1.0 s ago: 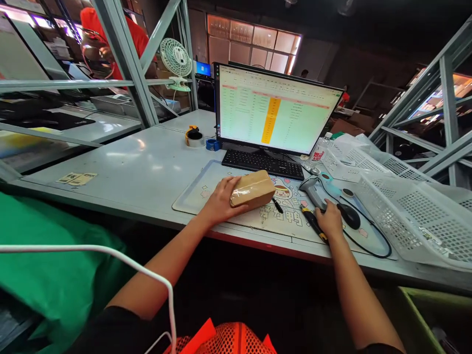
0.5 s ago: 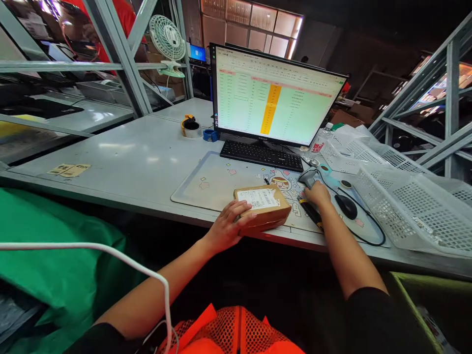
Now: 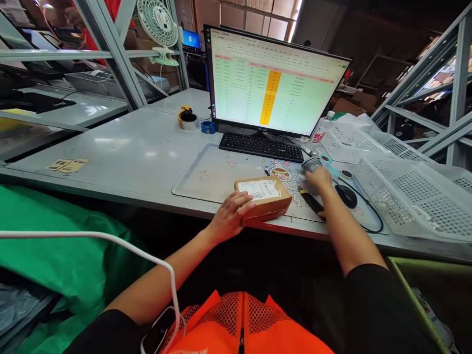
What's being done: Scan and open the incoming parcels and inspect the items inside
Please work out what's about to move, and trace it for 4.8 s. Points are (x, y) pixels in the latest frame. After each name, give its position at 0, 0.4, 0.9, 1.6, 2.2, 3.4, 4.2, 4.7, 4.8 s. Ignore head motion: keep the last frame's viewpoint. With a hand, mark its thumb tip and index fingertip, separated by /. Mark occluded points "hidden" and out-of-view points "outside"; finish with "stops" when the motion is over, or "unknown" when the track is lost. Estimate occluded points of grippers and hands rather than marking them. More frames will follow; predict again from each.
brown cardboard box: (263, 199) (263, 198) (259, 197) (230, 176) (231, 176) (231, 174) (237, 178) stops
gray barcode scanner: (313, 167) (315, 147) (296, 151) (304, 162) (310, 173) stops
black and yellow utility knife: (312, 204) (312, 204) (312, 204) (312, 204) (312, 204) (312, 204) (291, 186) (282, 190) (282, 193)
black pen: (267, 173) (267, 173) (267, 173) (267, 173) (267, 173) (269, 158) hidden hidden hidden
left hand: (246, 215)/(255, 204) (245, 215)/(256, 205) (245, 213)/(246, 194) (225, 183)/(208, 159) (223, 184)/(207, 161) (223, 180)/(210, 161) (225, 188)/(217, 163) stops
right hand: (307, 174)/(313, 172) (318, 159)/(333, 165) (298, 163)/(313, 166) (294, 162)/(301, 158) (273, 161)/(281, 153) (270, 168)/(268, 167) (291, 179)/(283, 176) (272, 175)/(274, 185) (271, 178)/(274, 189)

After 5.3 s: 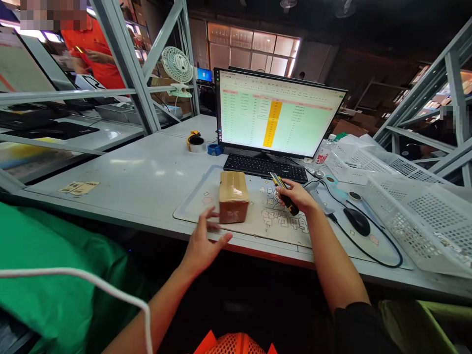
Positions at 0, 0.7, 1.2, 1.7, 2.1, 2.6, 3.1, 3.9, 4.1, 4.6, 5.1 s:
black and yellow utility knife: (285, 194) (284, 196) (278, 196) (281, 201) (281, 206) (283, 211) (273, 183) (244, 190) (277, 194) (287, 202) (299, 212)
left hand: (231, 232)/(217, 207) (233, 210)/(230, 188) (232, 207)/(223, 183) (230, 210)/(221, 180) (231, 210)/(218, 180) (232, 208)/(219, 180) (231, 208)/(220, 178) (230, 210)/(221, 178) (228, 209)/(222, 178) (239, 197)/(239, 189) (237, 193)/(237, 192)
right hand: (274, 188)/(275, 186) (276, 190)/(275, 181) (274, 199)/(272, 176) (271, 192)/(267, 179) (270, 196)/(264, 183) (272, 202)/(261, 189) (269, 186)/(262, 172) (259, 191)/(247, 190) (290, 196)/(279, 195) (274, 192)/(266, 187) (243, 186)/(246, 184)

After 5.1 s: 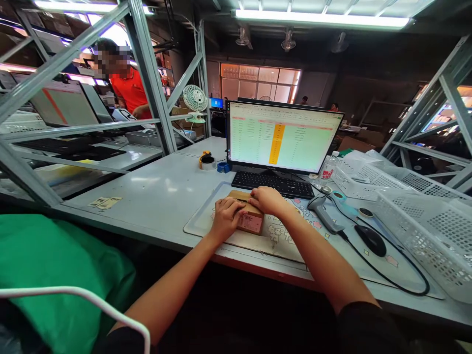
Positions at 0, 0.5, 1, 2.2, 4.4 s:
black and yellow utility knife: (305, 226) (313, 236) stops
left hand: (245, 209)/(245, 208) (252, 202)/(249, 205) (243, 209)/(248, 204) (232, 203)/(230, 208) unknown
right hand: (250, 201)/(253, 200) (255, 186)/(262, 197) (252, 188)/(257, 198) (269, 209)/(275, 215) (290, 207)/(288, 206)

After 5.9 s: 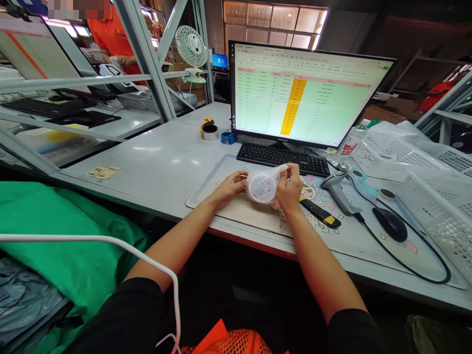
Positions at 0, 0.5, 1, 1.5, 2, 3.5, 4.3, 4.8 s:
clear bubble wrap bag: (264, 184) (265, 182) (258, 180) (262, 183) (260, 185) (266, 183) (287, 162) hidden
round white compact case: (261, 187) (263, 184) (258, 181) (261, 183) (258, 185) (257, 183) (243, 179) (252, 183)
left hand: (251, 180)/(250, 177) (257, 187)/(260, 181) (259, 187)/(252, 173) (252, 182)/(258, 177) (259, 196)/(259, 178) (263, 189)/(258, 172) (245, 166)/(241, 171) (252, 176)/(250, 172)
right hand: (285, 168)/(282, 170) (283, 172)/(280, 169) (265, 185)/(263, 173) (278, 186)/(271, 183) (276, 187)/(269, 183) (277, 185)/(276, 183) (294, 169)/(293, 169) unknown

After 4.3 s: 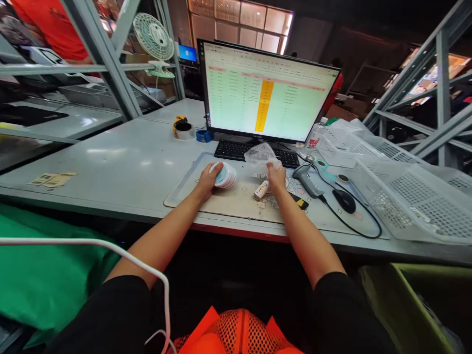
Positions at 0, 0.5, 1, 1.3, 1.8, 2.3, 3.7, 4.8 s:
gray barcode scanner: (307, 181) (307, 181) (307, 181) (307, 181) (304, 177) (272, 171) (303, 181) (303, 181)
round white compact case: (222, 175) (230, 179) (228, 177) (246, 156) (251, 162) (249, 166) (254, 170) (251, 166)
round white compact case: (229, 179) (234, 188) (234, 185) (224, 179) stops
left hand: (223, 163)/(220, 168) (231, 172)/(228, 168) (227, 168)/(227, 166) (247, 148)/(242, 141) (248, 163)/(242, 158) (248, 167)/(245, 161) (258, 180)/(261, 160) (251, 161)/(254, 159)

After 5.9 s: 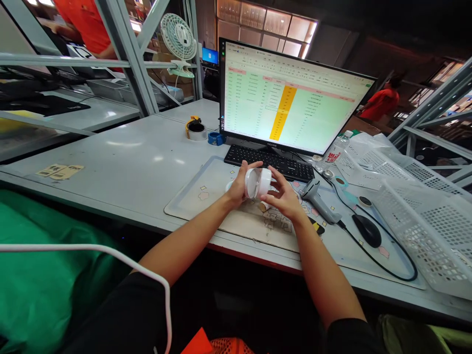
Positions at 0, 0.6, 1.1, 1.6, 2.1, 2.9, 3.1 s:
round white compact case: (258, 183) (255, 185) (248, 188) (228, 186) (211, 185) stops
round white compact case: (230, 188) (230, 188) (239, 182) (248, 175) (275, 173) (268, 178) (280, 178)
left hand: (246, 158)/(263, 162) (257, 165)/(268, 167) (257, 189)/(262, 174) (242, 187)/(240, 163) (275, 168)/(278, 166) (263, 162)/(271, 166) (249, 150)/(256, 158)
right hand: (260, 197)/(266, 166) (252, 196)/(255, 172) unknown

